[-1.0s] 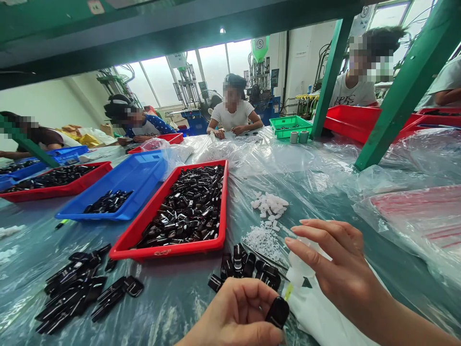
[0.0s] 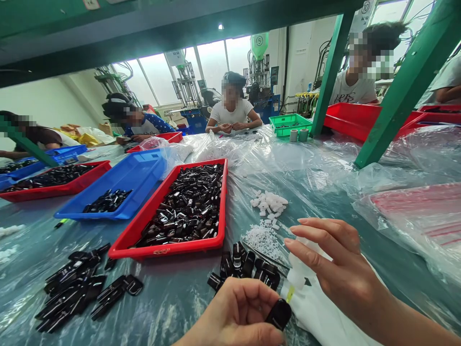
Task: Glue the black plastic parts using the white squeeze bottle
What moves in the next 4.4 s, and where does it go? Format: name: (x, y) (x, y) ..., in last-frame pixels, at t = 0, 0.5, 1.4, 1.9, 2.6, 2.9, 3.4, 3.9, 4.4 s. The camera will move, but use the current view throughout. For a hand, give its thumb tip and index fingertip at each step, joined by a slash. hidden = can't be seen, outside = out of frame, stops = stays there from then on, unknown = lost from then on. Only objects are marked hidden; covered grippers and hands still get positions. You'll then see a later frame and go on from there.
black plastic part: (279, 314) (280, 315) (271, 309) (272, 310) (273, 312) (271, 310) (268, 303) (270, 301) (271, 306)
left hand: (290, 338)/(285, 316) (283, 316)/(280, 306) (288, 343)/(271, 307) (288, 345)/(272, 309) outside/(273, 311) (287, 342)/(271, 309) (286, 330)/(267, 293) (272, 293)/(273, 305) (272, 294)/(276, 311)
right hand: (311, 252)/(288, 250) (312, 250)/(288, 248) (317, 243)/(291, 241) (316, 247)/(292, 244) (318, 251)/(292, 247) (318, 247)/(293, 245) (320, 242)/(291, 239) (311, 246)/(289, 242) (312, 245)/(288, 243)

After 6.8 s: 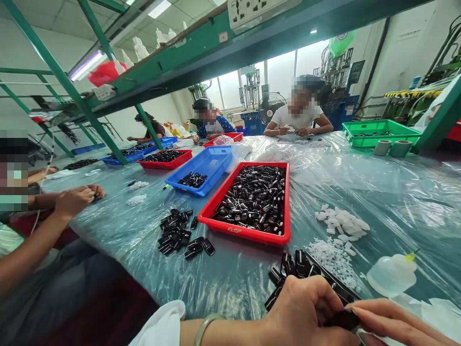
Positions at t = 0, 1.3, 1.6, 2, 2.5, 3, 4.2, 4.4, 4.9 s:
white squeeze bottle with yellow nozzle: (392, 275) (392, 275) (392, 275) (392, 275) (392, 275) (392, 275) (395, 291) (394, 291) (393, 298)
black plastic part: (344, 320) (200, 231) hidden hidden hidden hidden hidden hidden hidden
black plastic part: hidden (276, 324) (282, 315) (302, 334) (332, 314) (322, 287) (341, 320) (341, 322) (348, 330)
left hand: outside/(337, 319) (203, 245)/(208, 238) (271, 317)/(278, 314) (285, 328)/(296, 333) (341, 325)/(332, 316) (346, 297)/(330, 288) (364, 341)/(354, 331) (364, 343)/(354, 330) outside/(370, 341)

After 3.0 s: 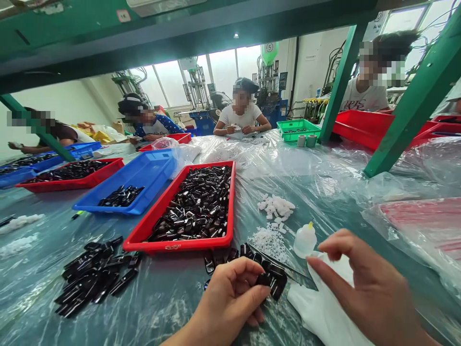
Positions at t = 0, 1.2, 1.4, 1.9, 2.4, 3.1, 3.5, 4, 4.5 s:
white squeeze bottle with yellow nozzle: (305, 240) (305, 264) (304, 265) (304, 271) (304, 274) (306, 279) stops
black plastic part: (262, 282) (275, 308) (276, 309) (279, 316) (280, 318) (282, 321) (283, 322) (282, 316) (278, 316)
left hand: (275, 285)/(266, 281) (285, 325)/(283, 315) (285, 327)/(282, 314) outside/(290, 321) outside/(294, 327) outside/(296, 331) outside/(297, 333) (295, 335)/(292, 321) outside/(276, 304)
right hand: (310, 257)/(317, 252) (332, 249)/(293, 241) (330, 249)/(293, 243) (329, 256)/(293, 250) (330, 255)/(294, 251) (326, 260)/(297, 256) (325, 263)/(296, 258) (324, 259)/(296, 253) (325, 263)/(296, 252)

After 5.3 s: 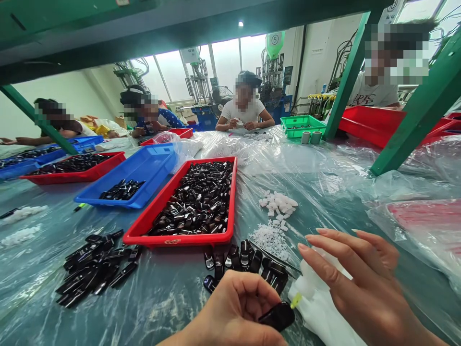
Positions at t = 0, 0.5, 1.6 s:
white squeeze bottle with yellow nozzle: (308, 284) (309, 285) (308, 233)
black plastic part: (277, 318) (278, 319) (266, 293)
left hand: outside/(279, 315) outside/(279, 311) (284, 316)/(263, 291)
right hand: (332, 264)/(300, 254) (332, 263)/(300, 255) (301, 238)/(301, 221)

